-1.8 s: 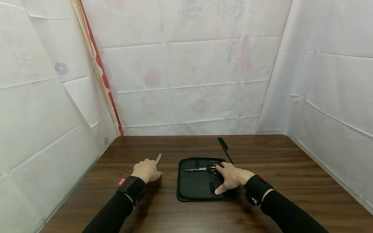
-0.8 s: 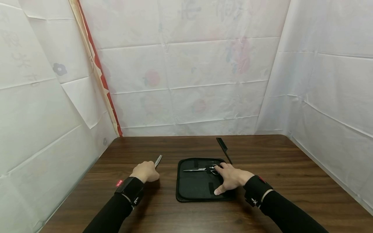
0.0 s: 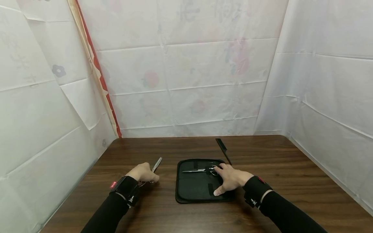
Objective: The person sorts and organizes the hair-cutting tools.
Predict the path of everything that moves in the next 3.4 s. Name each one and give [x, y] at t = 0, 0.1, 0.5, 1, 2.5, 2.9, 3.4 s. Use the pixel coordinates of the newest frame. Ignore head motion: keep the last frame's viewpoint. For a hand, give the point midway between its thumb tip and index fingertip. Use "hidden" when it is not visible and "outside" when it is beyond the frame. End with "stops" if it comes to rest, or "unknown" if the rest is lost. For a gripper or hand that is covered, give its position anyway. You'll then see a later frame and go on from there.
silver thinning scissors: [155, 168] [155, 167] [155, 168] [156, 168] [170, 165] [174, 166] hidden
left hand: [147, 182] [147, 182] [145, 180] [145, 178] [155, 173] [157, 172] unknown

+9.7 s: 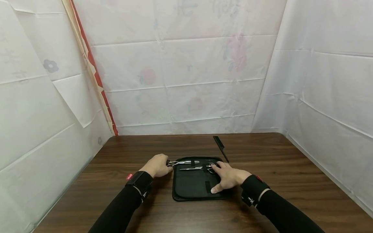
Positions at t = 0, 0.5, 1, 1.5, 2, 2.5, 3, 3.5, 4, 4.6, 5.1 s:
left hand: [164, 167] [166, 166] [169, 165] [166, 165] [166, 165] [167, 164] [168, 164] [170, 164] stops

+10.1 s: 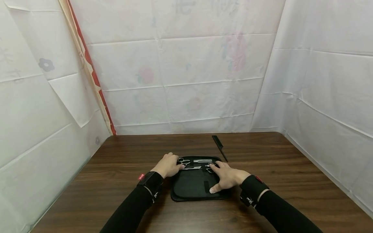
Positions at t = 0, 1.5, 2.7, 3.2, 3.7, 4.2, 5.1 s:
left hand: [176, 163] [178, 164] [177, 164] [178, 164] [179, 165] [176, 164] [178, 171]

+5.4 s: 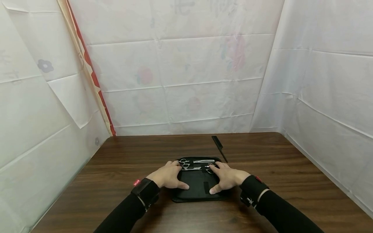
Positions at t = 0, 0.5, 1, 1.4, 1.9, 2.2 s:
right hand: [205, 179] [205, 179] [205, 179] [207, 177] [211, 160] [217, 156]

